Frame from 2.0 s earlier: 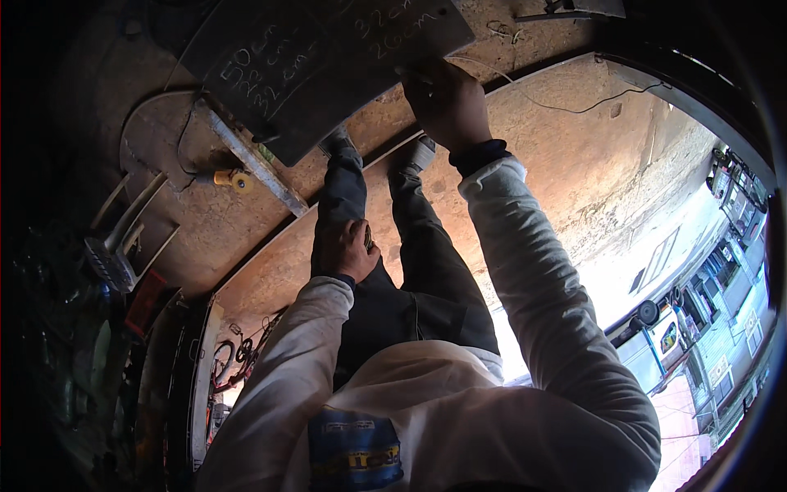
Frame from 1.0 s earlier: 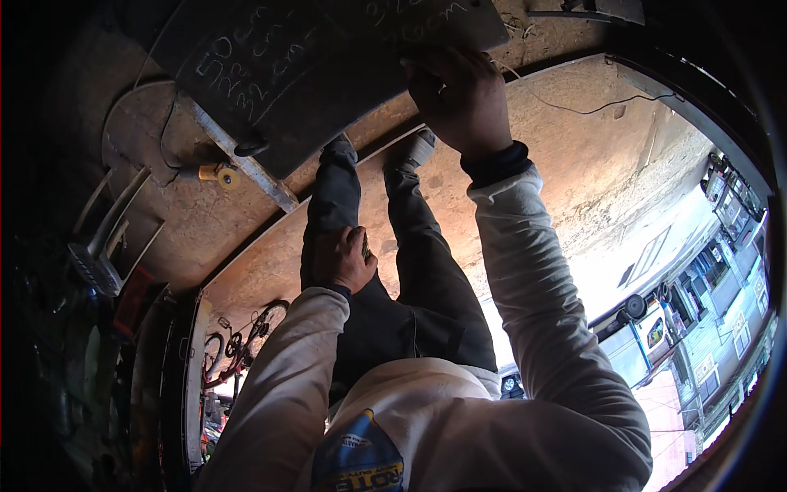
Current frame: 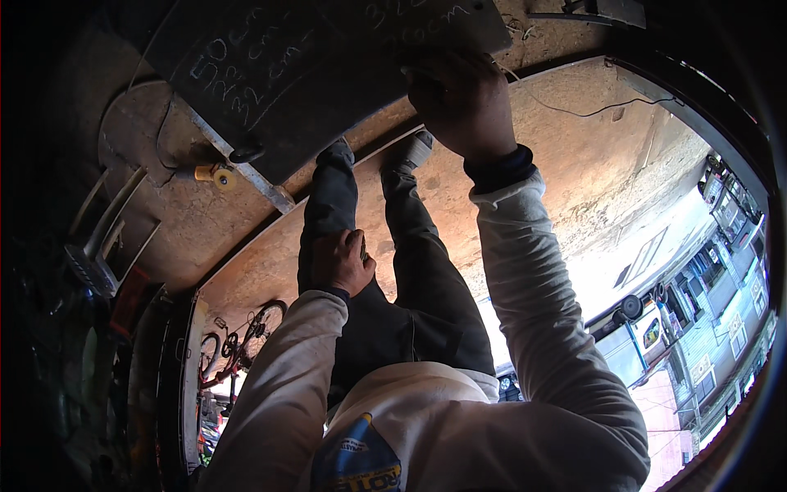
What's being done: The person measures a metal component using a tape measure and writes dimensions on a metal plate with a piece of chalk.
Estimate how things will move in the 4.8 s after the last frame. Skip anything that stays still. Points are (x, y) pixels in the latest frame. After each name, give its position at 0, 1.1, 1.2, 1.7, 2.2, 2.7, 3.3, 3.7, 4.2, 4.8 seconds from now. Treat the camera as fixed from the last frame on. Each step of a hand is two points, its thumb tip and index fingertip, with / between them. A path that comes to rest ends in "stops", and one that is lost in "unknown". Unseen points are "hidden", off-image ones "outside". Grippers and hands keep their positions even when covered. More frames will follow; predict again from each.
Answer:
small white chalk piece: (407, 71) (438, 60) (435, 62) (425, 65) (423, 61) (439, 69) (454, 57) (451, 55) (454, 52) (466, 49)
right hand: (420, 74)/(411, 63) (453, 61)/(443, 48) (448, 61)/(438, 50) (439, 63)/(431, 57) (433, 70)/(432, 59) (445, 64)/(436, 52) (460, 60)/(455, 47) (458, 60)/(453, 47) (457, 55)/(453, 43) (486, 54)/(478, 36)

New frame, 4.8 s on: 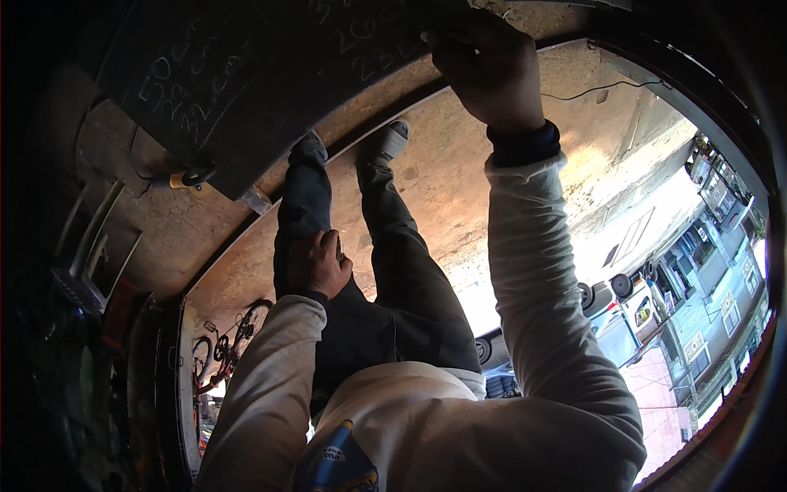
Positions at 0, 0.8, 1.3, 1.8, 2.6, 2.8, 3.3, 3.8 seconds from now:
small white chalk piece: (427, 37) (419, 38) (426, 33) (455, 29) (425, 53) (397, 104) outside outside
left hand: (341, 260)/(333, 231) (343, 257)/(334, 230) (343, 256)/(335, 232) (341, 256)/(333, 232) (341, 252)/(333, 231) (343, 249)/(334, 228) (349, 247)/(338, 231) (353, 247)/(342, 231)
right hand: (450, 42)/(440, 22) (444, 37)/(426, 13) (448, 36)/(431, 11) (468, 27)/(469, 21) (431, 61)/(432, 48) (410, 119)/(414, 109) (311, 5)/outside outside

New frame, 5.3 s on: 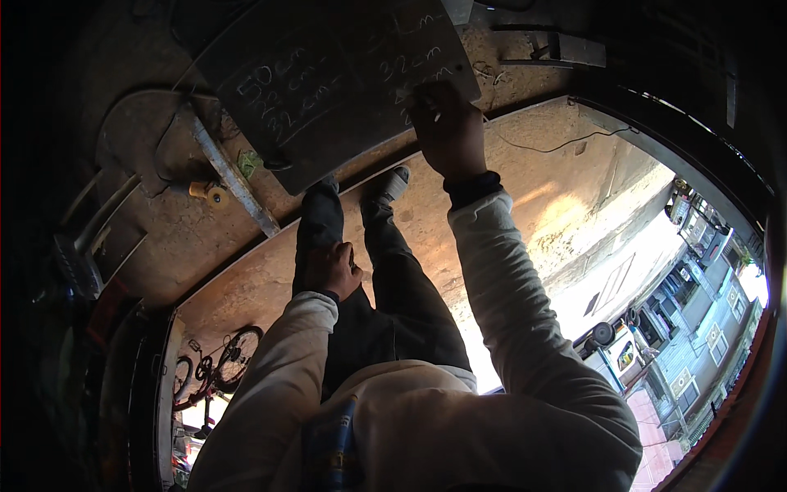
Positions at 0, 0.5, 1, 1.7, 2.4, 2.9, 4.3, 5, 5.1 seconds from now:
small white chalk piece: (405, 108) (388, 122) (374, 99) (449, 243) (485, 231) hidden hidden hidden hidden
left hand: (356, 267)/(347, 248) (358, 266)/(349, 245) (360, 266)/(349, 246) (349, 263)/(344, 238) (306, 310)/(300, 304) (307, 324)/(296, 313) (334, 328)/(342, 323) (377, 332)/(372, 319) (380, 335)/(373, 323)
right hand: (408, 103)/(412, 93) (393, 128)/(398, 122) (381, 102)/(386, 98) (450, 245)/(456, 244) (488, 229)/(479, 228) (451, 249)/(441, 241) (518, 166)/(522, 163) (485, 141)/(476, 138) (502, 147)/(499, 143)

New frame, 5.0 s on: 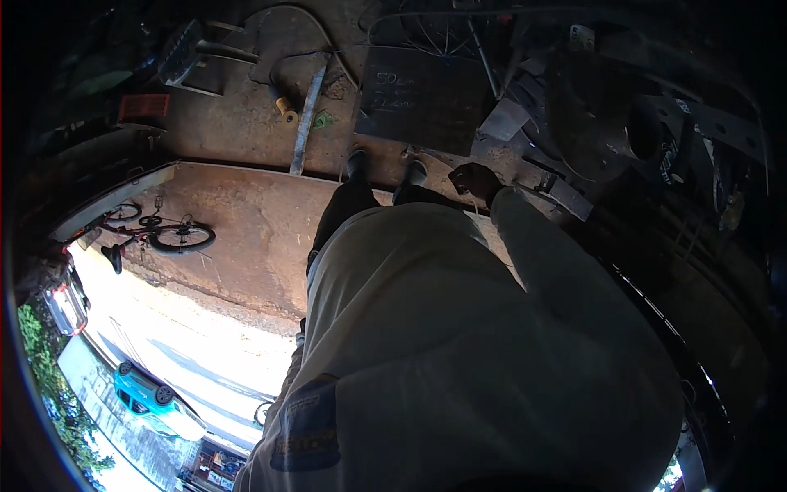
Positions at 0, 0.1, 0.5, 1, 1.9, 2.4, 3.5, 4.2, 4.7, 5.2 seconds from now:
small white chalk piece: hidden hidden hidden hidden hidden hidden hidden (429, 121) (432, 100) (431, 99)
left hand: (312, 261)/(312, 260) (312, 264)/(310, 263) (297, 263)/(294, 260) (259, 203)/(258, 199) (233, 176)/(236, 176) (245, 170)/(251, 165) (261, 170)/(267, 167) (310, 208)/(312, 189) (305, 202)/(309, 183) (306, 201)/(308, 183)
right hand: (457, 185)/(454, 182) (467, 201)/(466, 199) (483, 214)/(484, 214) (438, 213)/(440, 214) (398, 204)/(397, 208) (407, 214)/(407, 217) (370, 160)/(375, 152) (429, 124)/(431, 122) (434, 104)/(435, 100) (432, 101)/(435, 100)

